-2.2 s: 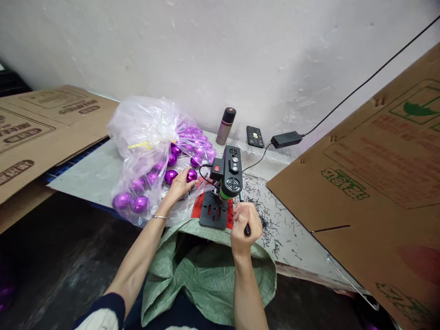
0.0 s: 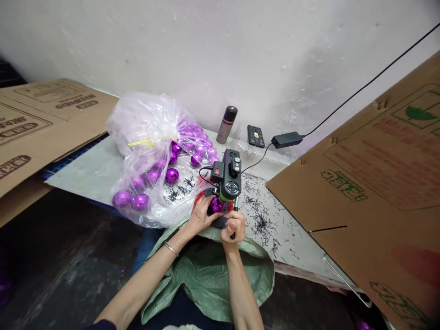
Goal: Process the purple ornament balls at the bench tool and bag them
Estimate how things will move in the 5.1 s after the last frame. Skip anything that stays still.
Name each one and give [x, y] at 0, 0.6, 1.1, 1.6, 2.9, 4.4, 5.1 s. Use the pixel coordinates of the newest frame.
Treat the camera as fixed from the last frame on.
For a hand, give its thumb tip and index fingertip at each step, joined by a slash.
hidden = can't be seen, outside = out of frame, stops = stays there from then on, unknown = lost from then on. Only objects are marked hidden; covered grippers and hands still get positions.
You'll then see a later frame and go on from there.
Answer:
shiny purple ornament ball: [218, 205] [212, 263] hidden hidden hidden hidden hidden
shiny purple ornament ball: [172, 175] [172, 175] [178, 172] [200, 204] [218, 206] [210, 247] hidden
black drill press lever handle: [233, 229] [245, 228] [244, 228] [254, 221] [240, 229] stops
left hand: [221, 213]/[217, 197] [209, 239]/[204, 212] [185, 174]/[176, 166] [198, 201]/[200, 200] [221, 214]/[216, 198] [208, 239]/[206, 213] [196, 159]/[192, 157]
right hand: [237, 223]/[227, 227] [244, 213]/[233, 223] [243, 214]/[232, 225] [251, 203]/[241, 218] [241, 220]/[228, 226] [243, 215]/[232, 226] [242, 215]/[231, 226]

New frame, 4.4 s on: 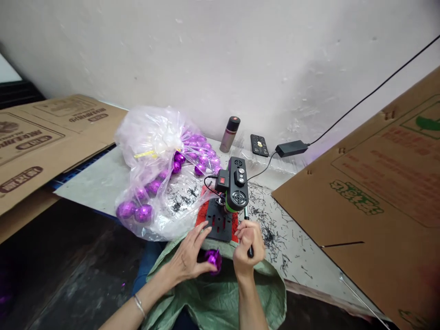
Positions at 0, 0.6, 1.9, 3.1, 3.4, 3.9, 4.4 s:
shiny purple ornament ball: [200, 170] [195, 170] [219, 215] [222, 217] [222, 217] [222, 218] [216, 239]
black drill press lever handle: [250, 245] [248, 244] [259, 238] [245, 244] [245, 244] [240, 245] [256, 241]
left hand: [212, 253]/[210, 225] [199, 168]/[196, 166] [220, 224]/[218, 207] [225, 227]/[222, 208] [225, 227]/[222, 207] [224, 224]/[222, 207] [217, 249]/[216, 227]
right hand: [249, 229]/[237, 241] [248, 229]/[236, 240] [254, 219]/[245, 234] [245, 237]/[233, 242] [244, 237]/[233, 242] [241, 238]/[230, 242] [254, 222]/[243, 237]

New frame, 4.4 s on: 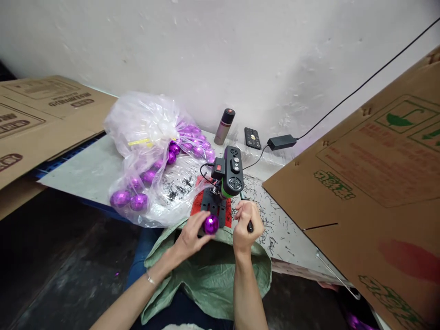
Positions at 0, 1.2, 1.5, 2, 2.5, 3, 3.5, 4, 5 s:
shiny purple ornament ball: hidden [188, 190] [201, 206] [214, 204] [216, 205] [216, 206] [216, 206] [213, 218] hidden
black drill press lever handle: [249, 222] [250, 219] [251, 218] [249, 220] [244, 224] [239, 226] [235, 226] [250, 221] [242, 224]
left hand: [211, 235]/[211, 214] [185, 180]/[192, 186] [204, 202]/[200, 197] [216, 210]/[213, 196] [219, 213]/[215, 197] [220, 213]/[215, 197] [221, 214]/[216, 197] [213, 228]/[214, 211] [178, 166]/[175, 160]
right hand: [247, 205]/[237, 219] [247, 203]/[237, 218] [247, 202]/[238, 218] [246, 205]/[237, 218] [241, 212]/[232, 221] [238, 218]/[227, 224] [236, 221]/[226, 226] [249, 205]/[238, 217] [241, 212]/[231, 223]

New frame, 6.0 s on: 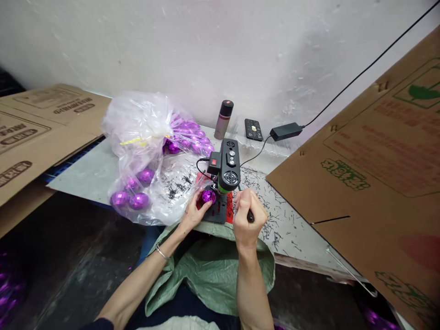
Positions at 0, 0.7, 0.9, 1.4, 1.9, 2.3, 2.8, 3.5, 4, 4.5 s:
shiny purple ornament ball: [208, 197] [216, 200] [217, 200] [216, 200] [216, 201] [217, 199] [210, 217] hidden hidden hidden
clear plastic bag of purple balls: [153, 153] [153, 153] [153, 153] [153, 153] [153, 153] [153, 153] [153, 153] [153, 153] [145, 134] [135, 109]
black drill press lever handle: [249, 212] [246, 218] [242, 221] [236, 222] [236, 223] [235, 221] [247, 214] [244, 210] stops
left hand: [211, 201]/[205, 190] [220, 208]/[215, 193] [220, 208]/[215, 194] [220, 208]/[215, 194] [221, 208]/[216, 193] [220, 207]/[215, 193] [211, 224]/[209, 209] [131, 119]/[88, 117] unknown
right hand: [245, 193]/[237, 212] [241, 201]/[232, 213] [238, 209]/[228, 218] [235, 215]/[226, 221] [236, 216]/[226, 222] [233, 216]/[225, 222] [245, 196]/[234, 210] [228, 212]/[237, 202] [158, 181]/[172, 164] [147, 153]/[169, 135]

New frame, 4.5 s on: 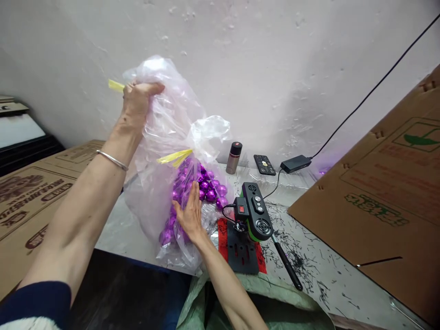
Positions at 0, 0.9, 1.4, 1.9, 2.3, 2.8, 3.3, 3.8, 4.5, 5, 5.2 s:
shiny purple ornament ball: hidden hidden [152, 249] [152, 249] [152, 249] [152, 249] [152, 249] [152, 249] [171, 252] [240, 293] [245, 289]
clear plastic bag of purple balls: [172, 170] [165, 193] [173, 203] [177, 208] [177, 205] [184, 198] [180, 200] stops
left hand: [157, 87]/[156, 84] [149, 137]/[150, 142] [144, 153]/[129, 133] [163, 206]/[163, 182] [159, 205]/[158, 195] [172, 208]/[170, 199] [166, 240]/[168, 226] [166, 259]/[173, 253] [178, 258]/[165, 239] [229, 296]/[228, 265] [248, 300]/[241, 272]
right hand: [174, 201]/[194, 182] [172, 174]/[201, 152] unknown

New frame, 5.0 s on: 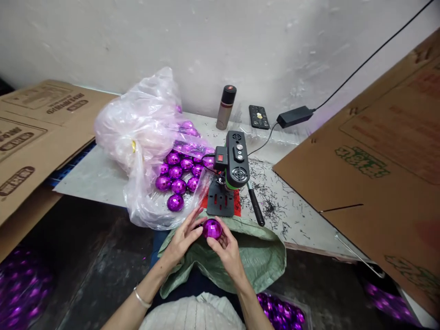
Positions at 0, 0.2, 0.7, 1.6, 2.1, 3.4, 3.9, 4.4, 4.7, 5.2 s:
shiny purple ornament ball: [212, 230] [217, 227] [216, 194] [224, 195] [224, 195] [210, 258] hidden hidden hidden hidden
shiny purple ornament ball: [193, 184] [193, 184] [193, 184] [193, 184] [193, 184] [192, 184] [190, 186] [207, 208] [209, 207] [207, 203]
black drill press lever handle: [256, 207] [256, 207] [256, 207] [256, 218] [248, 219] [252, 216] [256, 216] [254, 217] [255, 217] [260, 213]
left hand: [202, 232]/[205, 210] [218, 234]/[217, 215] [219, 196]/[210, 186] [229, 201]/[220, 187] [230, 203]/[221, 188] [192, 192]/[196, 179] [198, 193]/[188, 175] [200, 201]/[206, 195] [203, 202]/[213, 200] [200, 198]/[206, 195]
right hand: [207, 238]/[214, 217] [213, 237]/[224, 218] [231, 248]/[232, 232] [248, 208]/[239, 212] [246, 215]/[237, 219] [250, 205]/[240, 216] [251, 202]/[243, 215] [250, 204]/[241, 216] [250, 204]/[241, 215] [254, 196]/[246, 212]

